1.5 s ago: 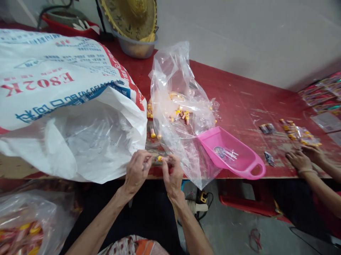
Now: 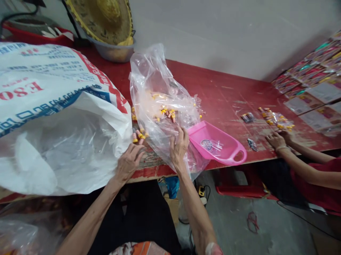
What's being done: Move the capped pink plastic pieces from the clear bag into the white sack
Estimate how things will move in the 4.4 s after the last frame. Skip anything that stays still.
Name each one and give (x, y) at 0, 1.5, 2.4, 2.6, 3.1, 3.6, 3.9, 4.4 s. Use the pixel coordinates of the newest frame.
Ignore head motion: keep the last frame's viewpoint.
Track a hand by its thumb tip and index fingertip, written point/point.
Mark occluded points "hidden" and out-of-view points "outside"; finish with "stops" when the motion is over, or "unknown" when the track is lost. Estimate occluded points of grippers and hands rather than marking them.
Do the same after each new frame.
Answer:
pink plastic piece with yellow cap: hidden hidden (163, 143) (144, 154) (147, 155) (149, 155) stops
left hand: (142, 149)/(144, 145) (154, 149)/(155, 145) (143, 144)/(140, 143) (144, 151)/(140, 151) (143, 155)/(140, 152) (147, 155)/(145, 153) (147, 157)/(145, 156) (148, 154)/(146, 151)
right hand: (173, 136)/(172, 128) (155, 121)/(152, 119) (166, 143)/(160, 143) (149, 153)/(144, 152) (159, 151)/(154, 149) (157, 151)/(153, 150) (157, 151)/(153, 152) (157, 150)/(153, 155)

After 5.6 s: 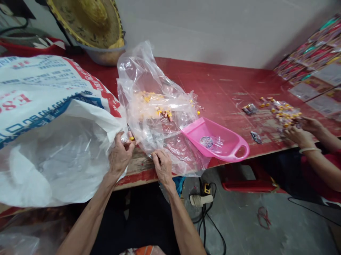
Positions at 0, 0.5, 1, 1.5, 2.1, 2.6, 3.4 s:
pink plastic piece with yellow cap: hidden hidden (169, 118) (146, 152) (145, 154) (146, 159) (158, 152)
small clear plastic sleeve: hidden hidden hidden hidden (93, 140) (134, 158) (145, 153)
left hand: (134, 140)/(125, 134) (131, 137)/(131, 132) (127, 136)/(130, 133) (100, 150)/(104, 145) (93, 144)/(92, 139) (133, 156)/(134, 156) (141, 160)/(141, 153)
right hand: (154, 153)/(149, 157) (162, 116)/(160, 116) (167, 118)/(167, 122) (147, 155)/(146, 156) (147, 155)/(148, 159) (147, 158)/(150, 163) (159, 155)/(157, 158)

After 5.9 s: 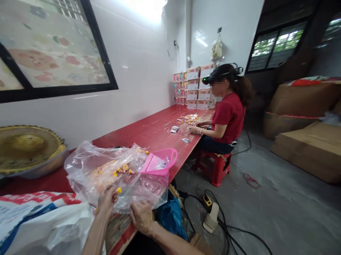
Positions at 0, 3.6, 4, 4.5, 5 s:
right hand: (133, 206)/(131, 208) (129, 208)/(132, 207) (130, 209)/(131, 207) (130, 208)/(130, 209) (141, 198)/(137, 197)

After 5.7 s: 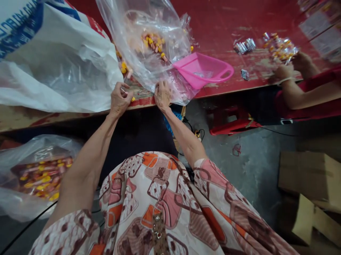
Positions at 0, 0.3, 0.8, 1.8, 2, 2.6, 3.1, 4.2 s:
left hand: (133, 92)/(129, 89) (133, 95)/(130, 90) (133, 95)/(129, 90) (133, 93)/(129, 91) (132, 91)/(128, 90) (136, 90)/(130, 86) (142, 86)/(144, 85) (139, 85)/(139, 82)
right hand: (159, 86)/(156, 86) (156, 86)/(156, 87) (154, 87)/(152, 87) (155, 88)/(151, 89) (154, 88)/(151, 88) (152, 88)/(150, 88) (154, 89)/(150, 87) (160, 55)/(157, 53)

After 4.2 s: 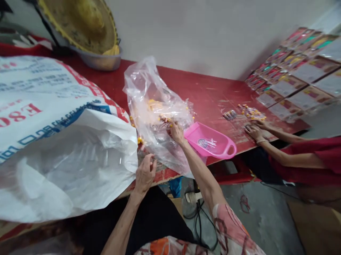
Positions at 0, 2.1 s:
left hand: (155, 160)/(155, 156) (152, 148)/(153, 143)
right hand: (171, 126)/(168, 122) (161, 149)/(161, 147)

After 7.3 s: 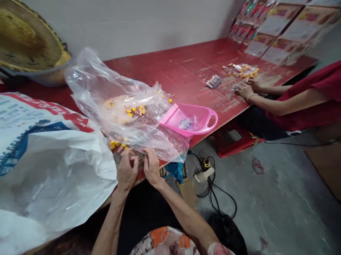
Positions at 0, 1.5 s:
right hand: (147, 157)/(140, 150) (130, 116)/(132, 118)

